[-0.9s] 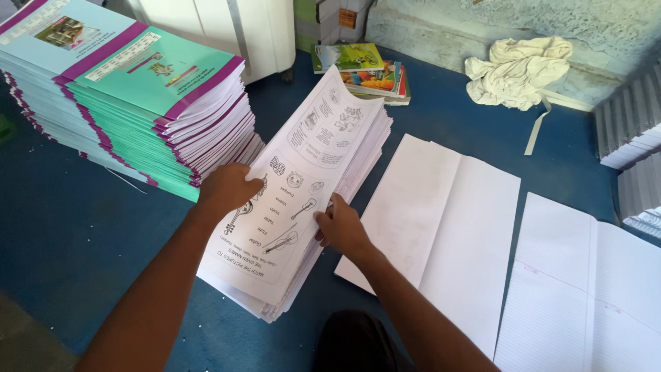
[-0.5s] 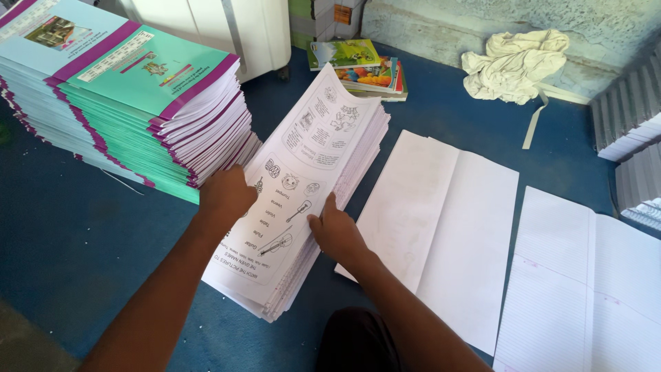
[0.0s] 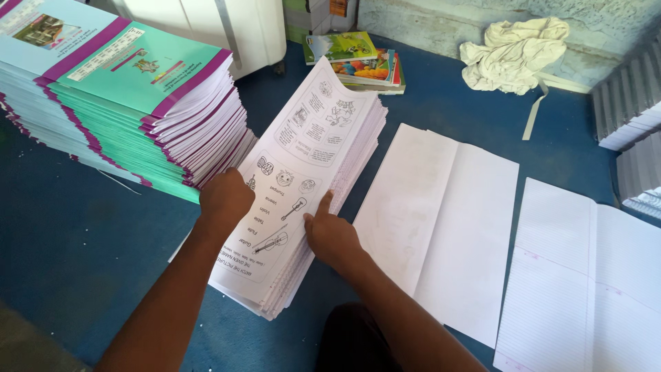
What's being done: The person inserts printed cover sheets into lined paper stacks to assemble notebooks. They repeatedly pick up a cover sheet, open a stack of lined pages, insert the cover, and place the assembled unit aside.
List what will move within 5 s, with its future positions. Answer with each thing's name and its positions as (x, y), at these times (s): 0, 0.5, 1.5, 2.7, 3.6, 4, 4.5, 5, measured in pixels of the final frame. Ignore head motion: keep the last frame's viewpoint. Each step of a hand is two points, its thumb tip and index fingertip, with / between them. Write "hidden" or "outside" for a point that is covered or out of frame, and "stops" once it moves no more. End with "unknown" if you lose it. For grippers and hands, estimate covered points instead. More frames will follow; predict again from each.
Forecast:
folded paper bundle with printed picture cover: (277, 180) (276, 171) (283, 163) stops
open lined paper sheet: (592, 281) (592, 281) (592, 281) (605, 298) (606, 301) (606, 300) (601, 300) (587, 293)
left hand: (242, 189)/(234, 184) (307, 180)/(295, 143) (491, 321)/(497, 290) (481, 334)/(483, 304) (519, 368)/(520, 358) (530, 361)/(523, 355) (539, 342)/(525, 350) (526, 345)/(519, 350)
right hand: (306, 216)/(333, 194) (369, 216)/(388, 197) (559, 364)/(583, 343) outside outside outside outside outside

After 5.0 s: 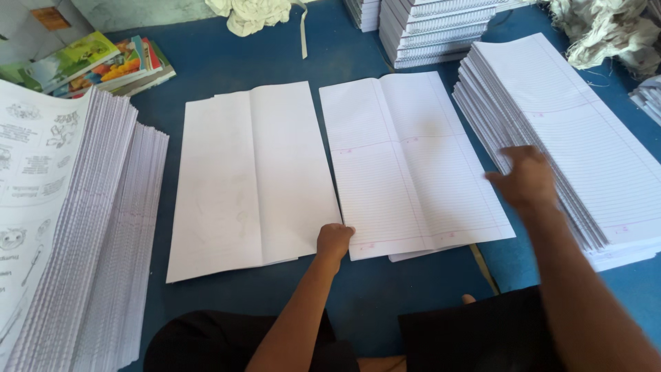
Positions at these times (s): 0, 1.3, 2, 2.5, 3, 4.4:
open lined paper sheet: (405, 155) (407, 157) (405, 156) (391, 161) stops
folded bundle of lined pages: (566, 122) (559, 123) (492, 126) (454, 143) (441, 154) (424, 162)
left hand: (352, 228)/(352, 235) (351, 228)/(352, 235) (347, 210)/(345, 209) (324, 217)/(322, 212) (322, 220)/(321, 216) (341, 198)/(344, 201)
right hand: (486, 180)/(505, 155) (552, 170)/(556, 172) (533, 133)/(543, 112) (472, 150)/(483, 136) (457, 162)/(464, 155) (460, 181)/(473, 175)

